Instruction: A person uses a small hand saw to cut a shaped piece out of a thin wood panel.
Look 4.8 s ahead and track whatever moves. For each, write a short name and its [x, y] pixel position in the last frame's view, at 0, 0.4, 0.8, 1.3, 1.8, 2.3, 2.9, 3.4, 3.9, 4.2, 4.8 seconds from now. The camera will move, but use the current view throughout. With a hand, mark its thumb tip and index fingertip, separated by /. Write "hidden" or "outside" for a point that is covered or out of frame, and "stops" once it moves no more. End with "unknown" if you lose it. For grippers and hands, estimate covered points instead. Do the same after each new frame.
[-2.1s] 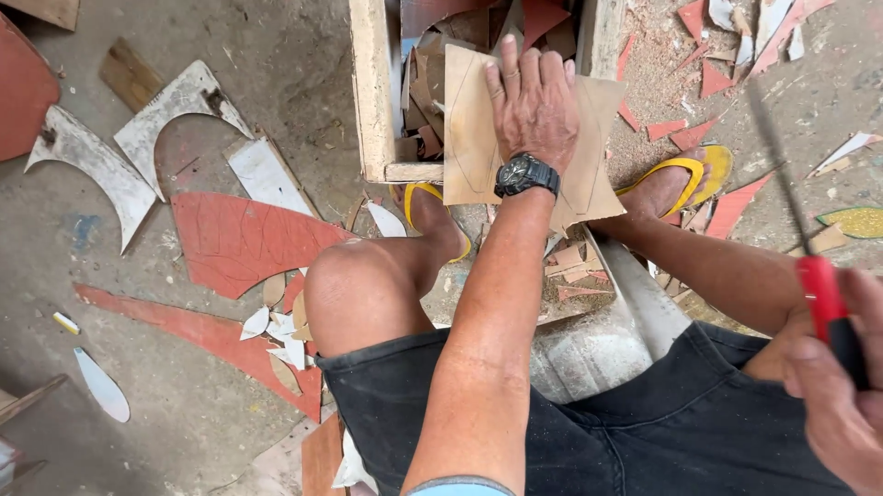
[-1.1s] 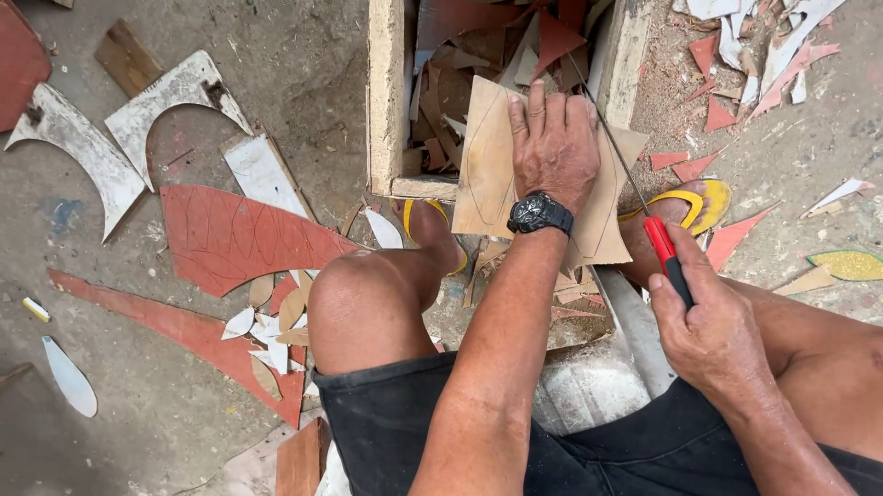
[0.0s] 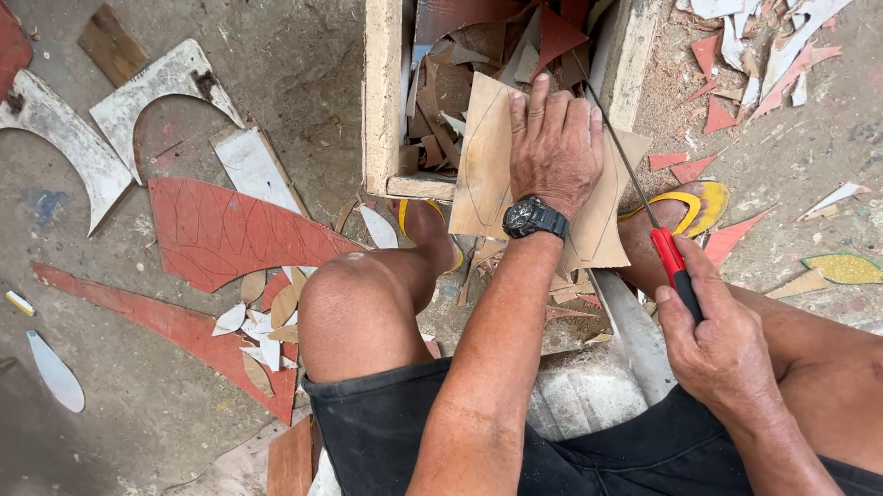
small hand saw with red and black handle: [660, 234] [658, 235] [656, 233] [641, 198] [625, 160] [632, 184] [646, 207] [619, 160] [641, 211] [659, 242] [663, 261]
left hand: [594, 113]/[583, 111] [594, 114]/[585, 114] [594, 115]/[584, 114] [588, 106]/[581, 117] [590, 103]/[580, 117] [583, 107]/[578, 116] [586, 101]/[579, 117] [587, 97]/[572, 105] [579, 94]/[568, 108] stops
right hand: [665, 296]/[682, 237] [662, 296]/[679, 236] [664, 295]/[678, 235] [651, 255]/[661, 198] [628, 210]/[642, 159] [628, 220]/[642, 178] [641, 239]/[651, 202] [622, 210]/[631, 158] [651, 271]/[661, 203] [665, 299]/[677, 239] [669, 323]/[678, 260]

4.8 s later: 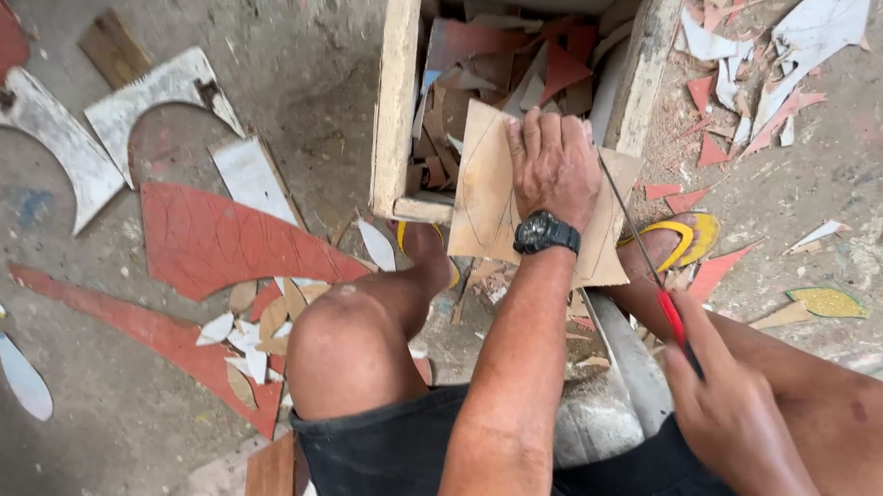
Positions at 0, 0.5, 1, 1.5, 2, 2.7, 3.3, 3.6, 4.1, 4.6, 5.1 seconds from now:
small hand saw with red and black handle: [664, 296] [687, 329] [658, 290] [631, 227] [630, 224] [627, 216] [624, 210] [666, 295] [625, 213] [649, 265] [702, 367]
left hand: [583, 128]/[575, 138] [583, 128]/[575, 138] [584, 128]/[575, 142] [578, 126]/[570, 138] [582, 128]/[575, 140] [596, 146]/[586, 143] [593, 133]/[583, 143] [586, 130]/[581, 142] [588, 138]/[582, 142] [584, 136]/[578, 138] [583, 129]/[579, 136]
right hand: [670, 358]/[678, 295] [698, 394]/[710, 326] [663, 354]/[674, 287] [636, 279]/[641, 226] [641, 283]/[633, 250] [640, 281]/[636, 268] [632, 257]/[633, 205] [672, 364]/[681, 295] [647, 277]/[634, 244] [655, 315]/[658, 258] [714, 430]/[722, 375]

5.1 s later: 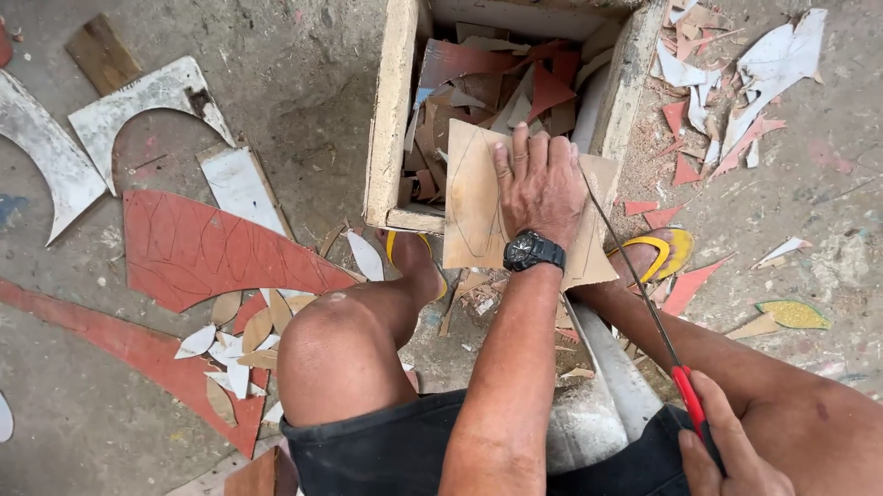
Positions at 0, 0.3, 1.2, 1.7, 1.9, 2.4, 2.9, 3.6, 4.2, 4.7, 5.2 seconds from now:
small hand saw with red and black handle: [679, 372] [668, 334] [619, 267] [645, 297] [624, 269] [619, 271] [632, 288] [637, 301] [607, 240] [614, 245] [641, 291]
left hand: [567, 147]/[563, 153] [539, 138]/[542, 142] [573, 143]/[558, 153] [576, 142]/[559, 152] [579, 140]/[562, 150] [566, 136]/[545, 149] [584, 143]/[566, 153] [573, 137]/[556, 149] [573, 141]/[554, 149] [571, 164]/[568, 138] [558, 147]/[546, 133]
right hand: [691, 432]/[697, 379] [682, 400]/[688, 333] [625, 318]/[633, 256] [652, 353]/[661, 298] [627, 325]/[635, 261] [623, 332]/[632, 262] [635, 347]/[649, 288] [640, 360]/[650, 301] [611, 285]/[613, 234] [620, 295]/[620, 240] [647, 350]/[656, 288]

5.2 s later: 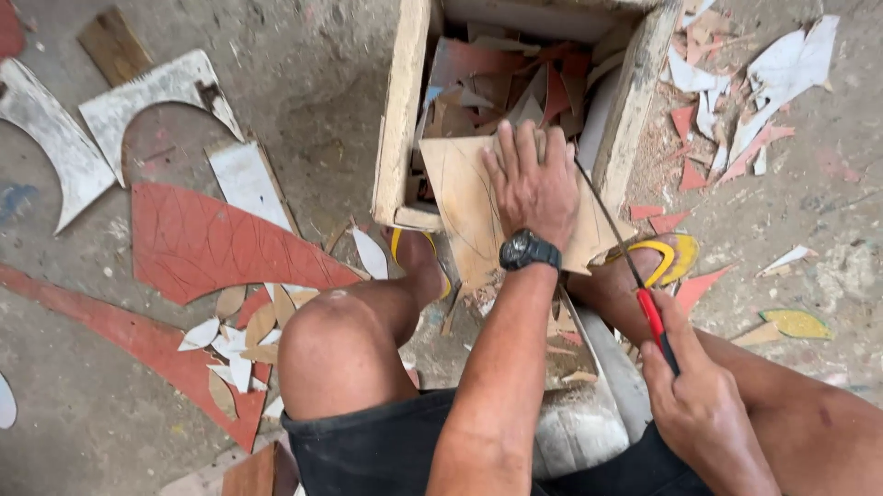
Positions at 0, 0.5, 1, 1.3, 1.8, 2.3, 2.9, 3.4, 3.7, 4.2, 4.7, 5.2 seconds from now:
small hand saw with red and black handle: [644, 293] [652, 332] [616, 259] [632, 297] [644, 330] [622, 272] [633, 312] [660, 370] [612, 252] [608, 240] [604, 225] [648, 335]
left hand: [565, 148]/[554, 134] [581, 160]/[575, 141] [574, 158]/[570, 142] [575, 160]/[576, 148] [574, 154]/[574, 142] [576, 152]/[575, 140] [560, 145]/[561, 139] [575, 149]/[567, 135] [573, 151]/[568, 135] [582, 146]/[572, 140] [576, 149]/[572, 135] [573, 149]/[571, 135]
right hand: [649, 352]/[660, 291] [660, 397]/[674, 329] [615, 310]/[623, 252] [630, 353]/[643, 297] [646, 391]/[666, 327] [619, 329]/[635, 263] [633, 374]/[647, 310] [661, 443]/[659, 369] [615, 300]/[622, 248] [601, 283]/[613, 237] [601, 264]/[616, 221] [651, 395]/[665, 334]

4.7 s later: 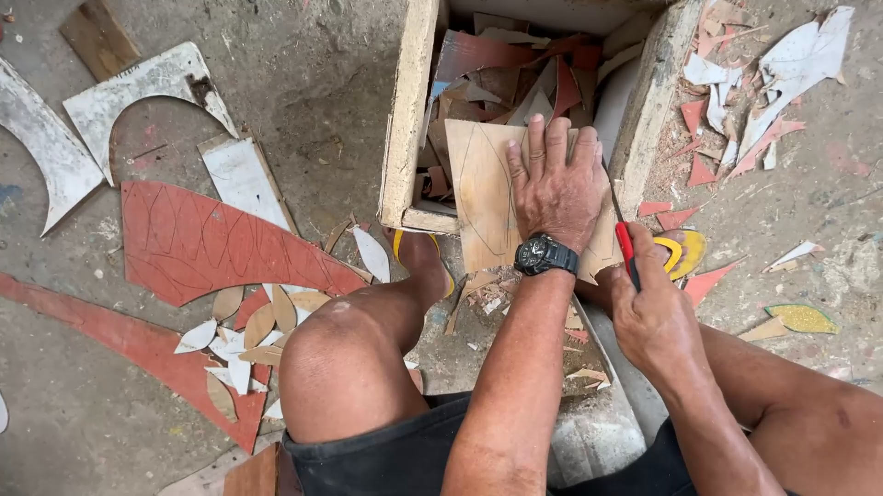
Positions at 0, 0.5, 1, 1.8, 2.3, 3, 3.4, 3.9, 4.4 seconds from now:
small hand saw with red and black handle: [622, 229] [668, 344] [627, 247] [672, 339] [657, 314] [672, 336] [649, 289] [622, 233] [632, 262]
left hand: [593, 149]/[588, 134] [589, 149]/[587, 134] [588, 158]/[585, 135] [593, 195]/[599, 148] [591, 189]/[598, 147] [588, 193]/[595, 150] [599, 185]/[598, 147] stops
right hand: [620, 270]/[634, 224] [673, 406]/[686, 342] [627, 293]/[637, 242] [680, 400]/[692, 336] [659, 374]/[670, 313] [679, 392]/[681, 326] [654, 346]/[660, 273] [625, 281]/[628, 229] [636, 305]/[636, 256]

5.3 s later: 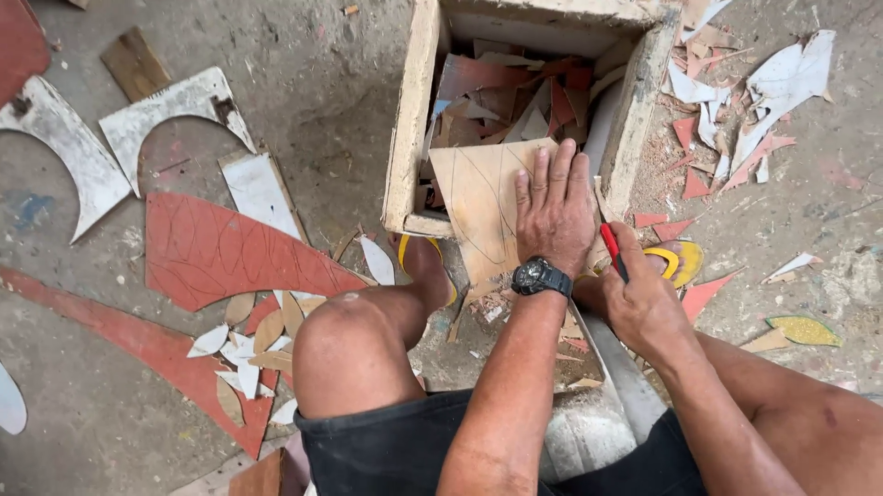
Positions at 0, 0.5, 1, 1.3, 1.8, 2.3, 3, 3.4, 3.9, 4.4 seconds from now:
small hand saw with red and black handle: [606, 229] [626, 274] [611, 241] [611, 241] [670, 351] [627, 273] [641, 300] [635, 288] [659, 323] [615, 252]
left hand: [582, 191]/[583, 156] [578, 191]/[578, 153] [581, 186]/[579, 152] [578, 186]/[581, 154] [580, 182]/[582, 149] [581, 172]/[581, 150] [582, 170]/[577, 151] [577, 171]/[571, 147] stops
right hand: [611, 268]/[612, 220] [627, 323]/[629, 264] [618, 282]/[620, 235] [616, 283]/[620, 236] [679, 409]/[690, 350] [633, 322]/[636, 260] [648, 357]/[654, 300] [644, 337]/[648, 279] [667, 380]/[671, 319] [624, 298]/[624, 247]

